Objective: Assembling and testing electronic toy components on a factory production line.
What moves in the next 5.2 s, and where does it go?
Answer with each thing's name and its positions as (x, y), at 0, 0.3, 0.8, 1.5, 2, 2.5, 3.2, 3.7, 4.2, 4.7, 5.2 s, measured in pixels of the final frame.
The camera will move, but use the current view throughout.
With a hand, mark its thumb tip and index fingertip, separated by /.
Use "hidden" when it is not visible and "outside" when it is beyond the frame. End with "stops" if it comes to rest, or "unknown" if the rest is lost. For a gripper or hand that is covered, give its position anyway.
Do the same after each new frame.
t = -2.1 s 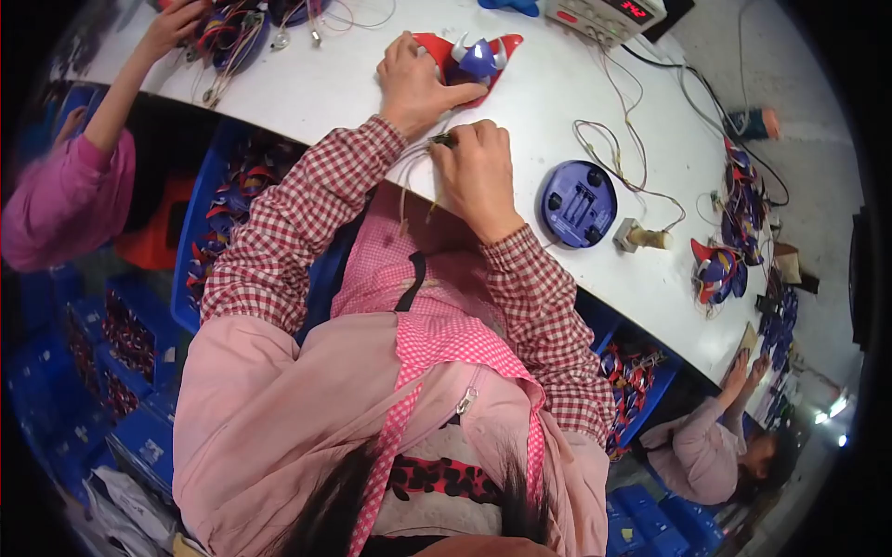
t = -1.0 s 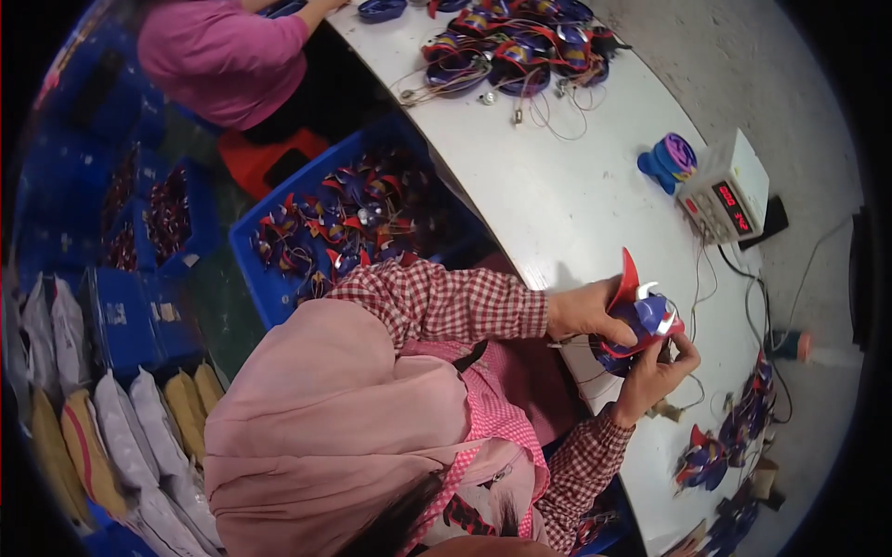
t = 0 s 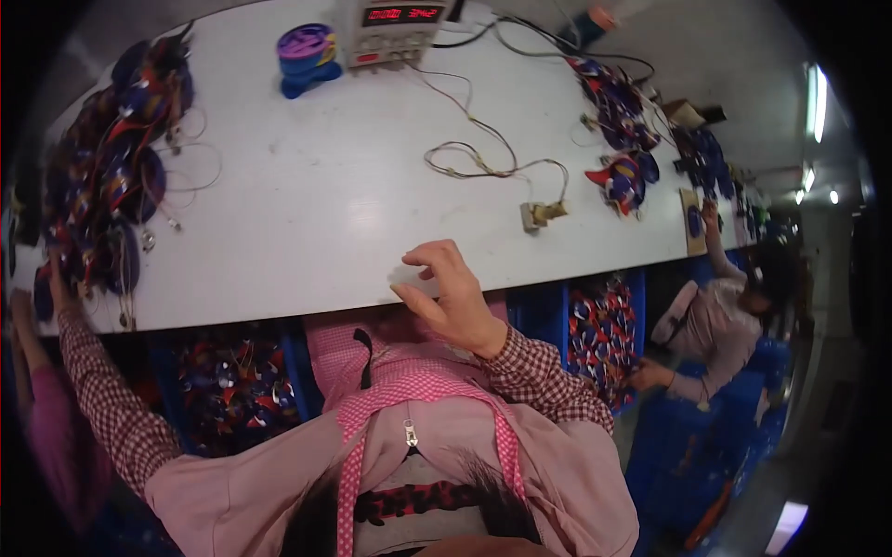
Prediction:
wired battery test probe: (541, 214) (541, 214) (541, 214) (541, 214) (541, 214) (541, 214) (645, 134) (620, 106) (606, 108) stops
purple toy shell with red wings: (620, 181) (620, 181) (620, 181) (607, 188) (607, 131) (500, 28) (466, 9) stops
round purple toy base: (645, 167) (645, 167) (649, 175) (621, 199) (643, 184) (608, 128) (586, 114) stops
small circuit board with wires: hidden hidden hidden hidden hidden (483, 112) hidden hidden hidden (474, 100) (453, 101)
left hand: (66, 252)/(64, 241) (50, 239)/(50, 245) (242, 86)/(229, 65) (611, 208)/(596, 168) (591, 148)/(627, 99) (472, 30)/(511, 7) (564, 78)/(549, 60) (562, 73)/(551, 64) (563, 71)/(550, 61) (473, 222)/(456, 201) (463, 113)/(456, 83)
right hand: (412, 287)/(417, 256) (583, 216)/(592, 206) (634, 183)/(639, 185) (627, 201)/(626, 202) (657, 188)/(652, 184) (616, 130)/(600, 128) (655, 125)/(656, 120) (625, 106)/(635, 96) (604, 101)/(609, 93) (570, 177)/(575, 155) (565, 170)/(568, 161)

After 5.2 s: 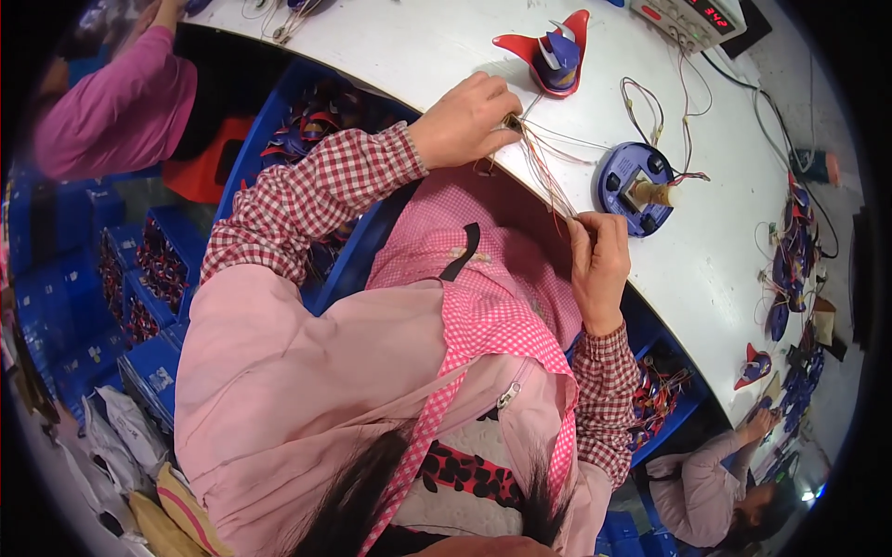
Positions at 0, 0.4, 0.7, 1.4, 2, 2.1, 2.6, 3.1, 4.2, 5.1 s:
small circuit board with wires: (513, 123) (519, 119) (513, 118) (512, 114) (495, 99) (495, 94) (497, 99) (497, 101) (497, 103) (496, 114)
left hand: (515, 134)/(520, 110) (519, 126)/(516, 109) (485, 153)/(485, 115) (476, 204)/(481, 199) (512, 207)/(513, 216) (506, 200)/(505, 210) (493, 211)/(485, 220) (492, 212)/(485, 223) (497, 213)/(488, 224) (618, 231)/(641, 145)
right hand: (577, 224)/(585, 219) (577, 220)/(584, 218) (575, 220)/(583, 216) (580, 215)/(586, 212) (531, 207)/(534, 202) (528, 213)/(533, 207) (504, 227)/(505, 215) (503, 230)/(507, 220) unknown

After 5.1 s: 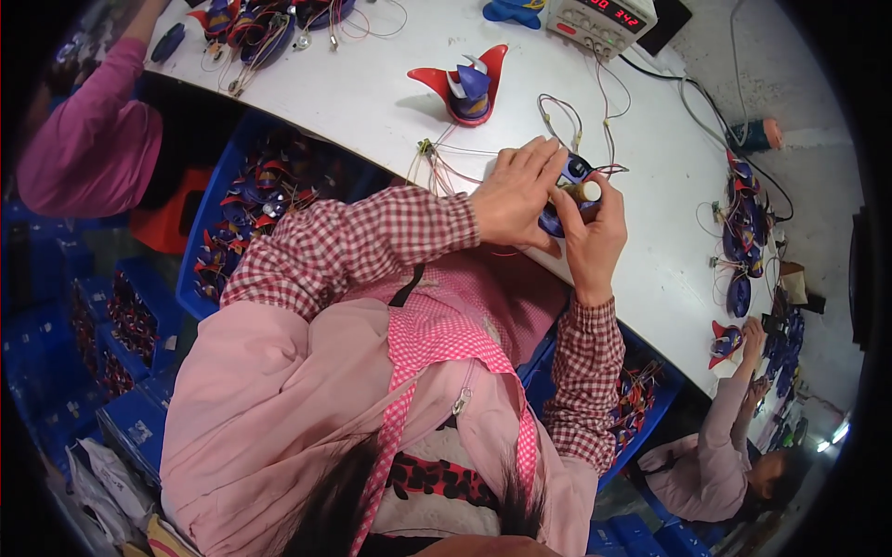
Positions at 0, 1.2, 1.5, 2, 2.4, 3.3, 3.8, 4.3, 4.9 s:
wired battery test probe: (585, 196) (640, 231) stops
purple toy shell with red wings: (468, 89) (475, 76) (475, 72) (575, 183) (521, 141) (236, 182) hidden hidden hidden
round purple toy base: (566, 196) (565, 193) (565, 193) (570, 218) (541, 203) (262, 194) hidden hidden hidden
small circuit board with wires: (426, 148) (432, 146) (527, 152) hidden hidden hidden hidden hidden hidden
left hand: (554, 238)/(563, 153) (501, 115)/(471, 83) (498, 96)/(502, 82) (563, 221)/(566, 174) (538, 191)/(552, 147) (244, 186)/(246, 182) (330, 241)/(317, 216) (410, 164)/(409, 154) (712, 253)/(712, 244)
right hand: (564, 193)/(591, 177) (432, 153)/(444, 130) (529, 157)/(534, 158) (605, 187)/(614, 184) (598, 149)/(602, 143) (501, 200)/(512, 188) (481, 207)/(488, 193) (712, 286)/(712, 284) (732, 322)/(727, 325)

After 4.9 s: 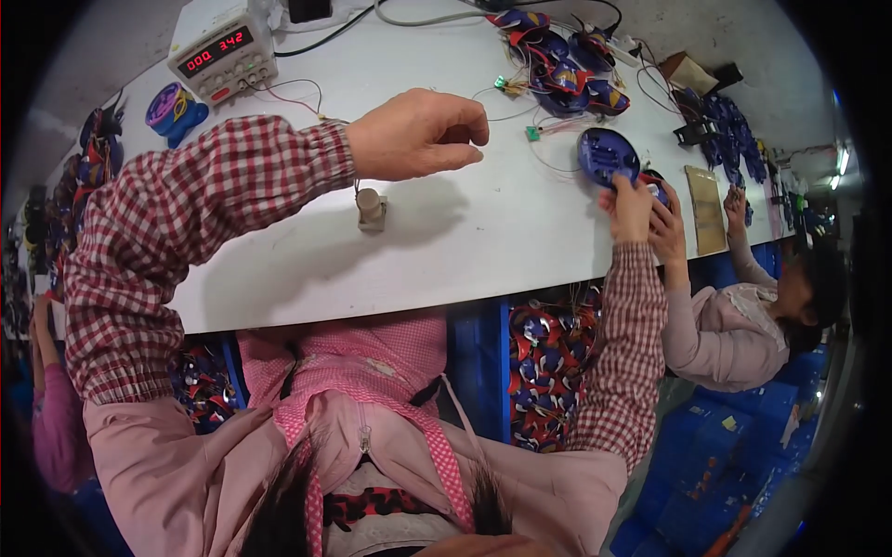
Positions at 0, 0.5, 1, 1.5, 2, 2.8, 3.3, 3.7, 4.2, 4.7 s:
wired battery test probe: (371, 209) (371, 209) (371, 209) (371, 209) (371, 209) (371, 209) (286, 228) (269, 245) (267, 253) (274, 248)
purple toy shell with red wings: (602, 96) (602, 96) (598, 133) (645, 40) (381, 71) (171, 203) (159, 209) stops
round purple toy base: (608, 157) (461, 310) (449, 327) (559, 257) (430, 315) (283, 237) (290, 238) (288, 240) (282, 242) (266, 259)
left hand: (478, 155)/(478, 141) (556, 167)/(569, 139) (612, 162)/(600, 121) (658, 51)/(632, 19) unknown
right hand: (617, 174)/(617, 178) (486, 327)/(491, 301) (473, 334)/(474, 306) (567, 281)/(571, 267) (489, 316)/(481, 285) (371, 224)/(393, 187) (291, 220)/(296, 206) (274, 245)/(272, 231) (272, 257)/(269, 243) (277, 246)/(280, 229)

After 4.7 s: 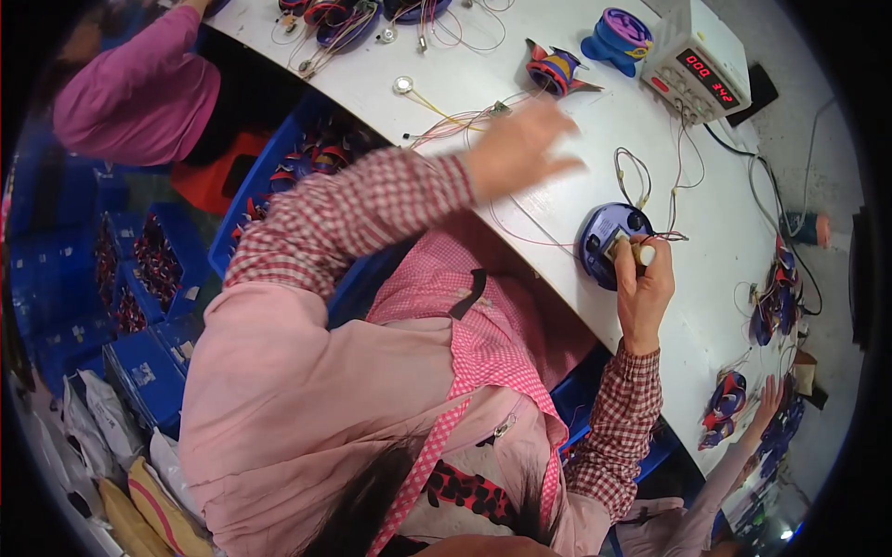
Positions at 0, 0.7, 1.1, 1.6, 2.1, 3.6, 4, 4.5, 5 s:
small circuit board with wires: (499, 110) (522, 123) (529, 143) (533, 145) (552, 150) (564, 154) (568, 155) (567, 155) (576, 155)
left hand: (577, 162)/(569, 132) (536, 136)/(518, 125) (442, 105)/(445, 84) (442, 121)/(437, 101) (471, 176)/(484, 170) (489, 195)/(483, 194) (487, 192)/(483, 195) (485, 190)/(482, 195) (480, 179)/(482, 175)
right hand: (625, 245)/(640, 240) (449, 278)/(457, 259) (417, 214)/(424, 191) (458, 198)/(441, 203) (502, 194)/(499, 216) (503, 212)/(506, 200) (500, 214)/(503, 206) (500, 214)/(501, 207) (509, 237)/(518, 222)

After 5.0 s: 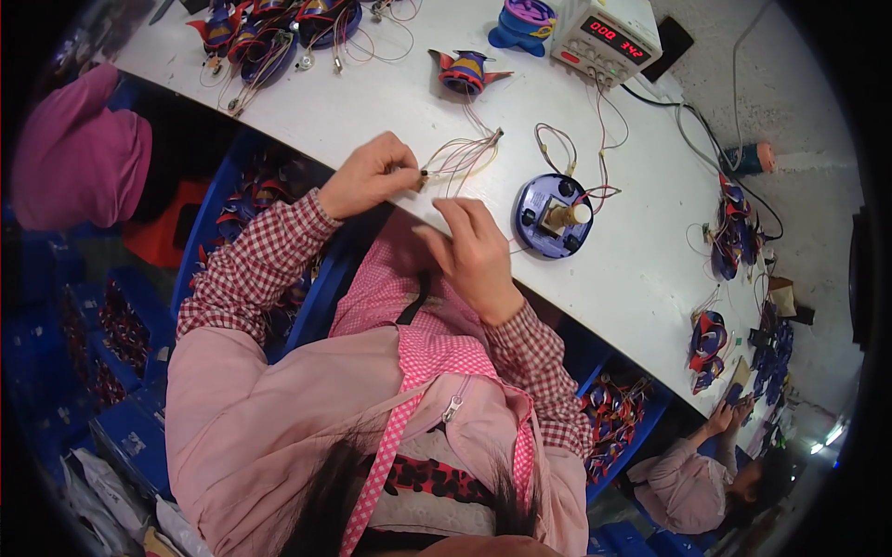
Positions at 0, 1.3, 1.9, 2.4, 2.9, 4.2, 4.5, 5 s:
wired battery test probe: (566, 216) (639, 254) stops
purple toy shell with red wings: (464, 72) (464, 72) (475, 71) (557, 173) (563, 167) hidden hidden hidden
left hand: (408, 178)/(410, 175) (515, 125)/(472, 56) (488, 87)/(442, 55) (543, 211)/(544, 160) (547, 219)/(557, 153) (184, 42)/(165, 46) (419, 5)/outside (729, 244)/(731, 208)
right hand: (443, 224)/(447, 208) (643, 241)/(649, 241) (478, 136)/(507, 130) (584, 206)/(594, 193) (593, 186)/(605, 168) (728, 269)/(724, 269) (732, 275)/(734, 284) (726, 259)/(730, 262)

